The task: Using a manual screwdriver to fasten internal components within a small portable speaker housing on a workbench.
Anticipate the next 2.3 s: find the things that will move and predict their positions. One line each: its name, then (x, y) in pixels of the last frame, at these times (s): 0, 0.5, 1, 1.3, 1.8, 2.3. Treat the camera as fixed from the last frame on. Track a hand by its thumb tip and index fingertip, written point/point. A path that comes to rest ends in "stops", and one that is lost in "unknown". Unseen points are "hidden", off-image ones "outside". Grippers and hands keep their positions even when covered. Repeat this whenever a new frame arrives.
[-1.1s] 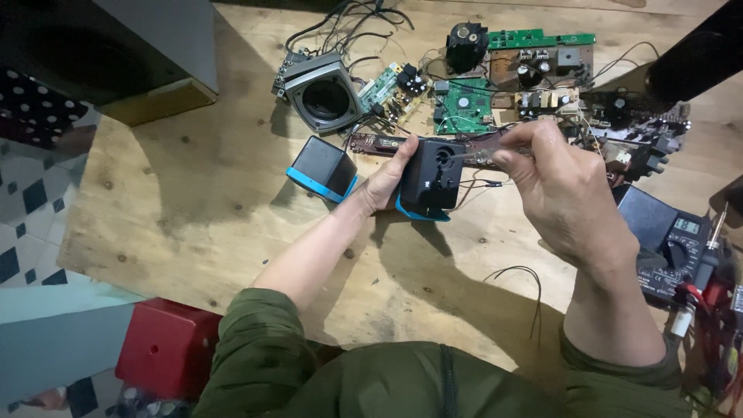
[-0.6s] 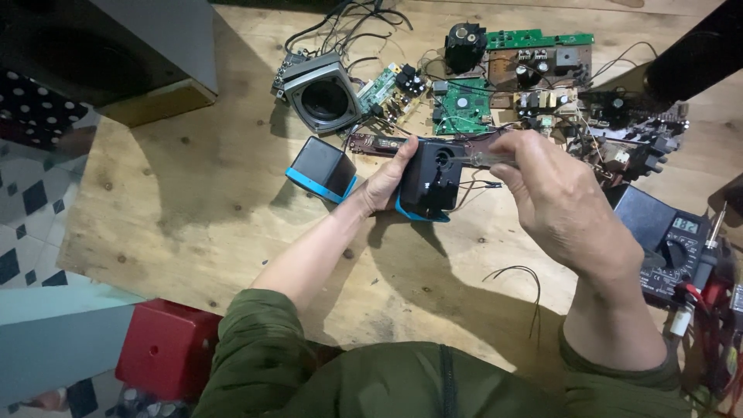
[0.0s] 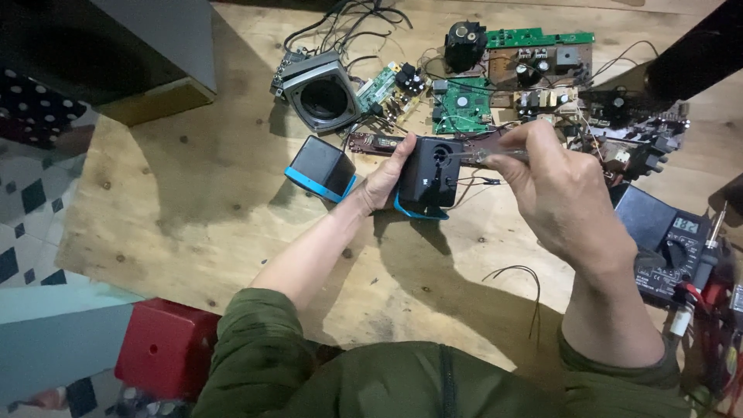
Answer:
right hand: (492, 160)/(510, 141) (499, 171)/(511, 152) (491, 178)/(496, 164) (489, 178)/(498, 162) (489, 176)/(497, 162) (485, 175)/(492, 161)

